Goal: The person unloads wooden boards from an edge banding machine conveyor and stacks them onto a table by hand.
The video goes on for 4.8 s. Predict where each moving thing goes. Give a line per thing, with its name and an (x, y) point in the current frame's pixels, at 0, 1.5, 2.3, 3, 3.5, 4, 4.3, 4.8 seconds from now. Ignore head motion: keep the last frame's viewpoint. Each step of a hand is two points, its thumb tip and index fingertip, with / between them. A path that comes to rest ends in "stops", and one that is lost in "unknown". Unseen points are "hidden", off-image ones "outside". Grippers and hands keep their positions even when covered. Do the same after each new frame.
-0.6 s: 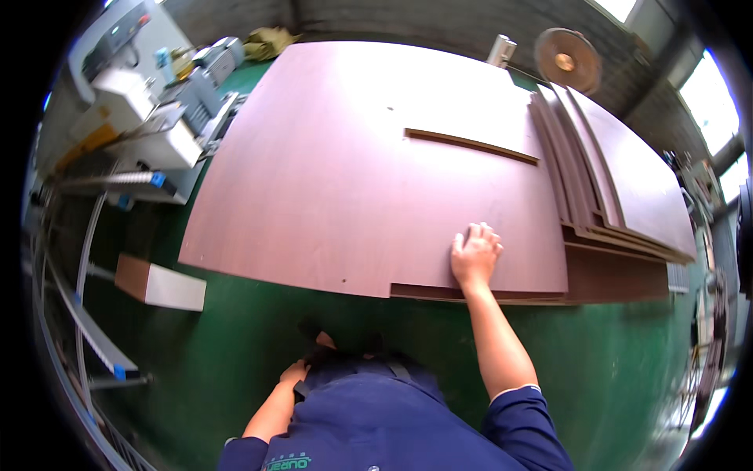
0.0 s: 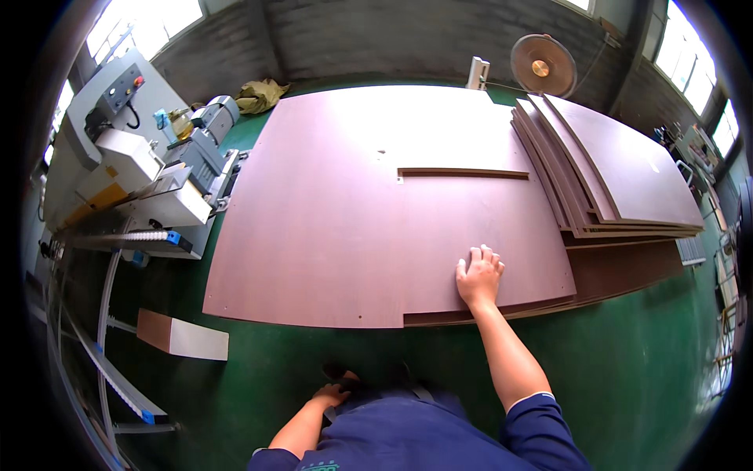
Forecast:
left hand: (350, 394)/(342, 390) (271, 374)/(275, 374) (177, 340)/(174, 331) (150, 323)/(150, 310) (146, 326)/(146, 312) (134, 339)/(147, 312) (136, 341)/(152, 315) (159, 333)/(151, 316)
right hand: (465, 263)/(476, 253) (426, 194)/(419, 179) (374, 210)/(383, 203) stops

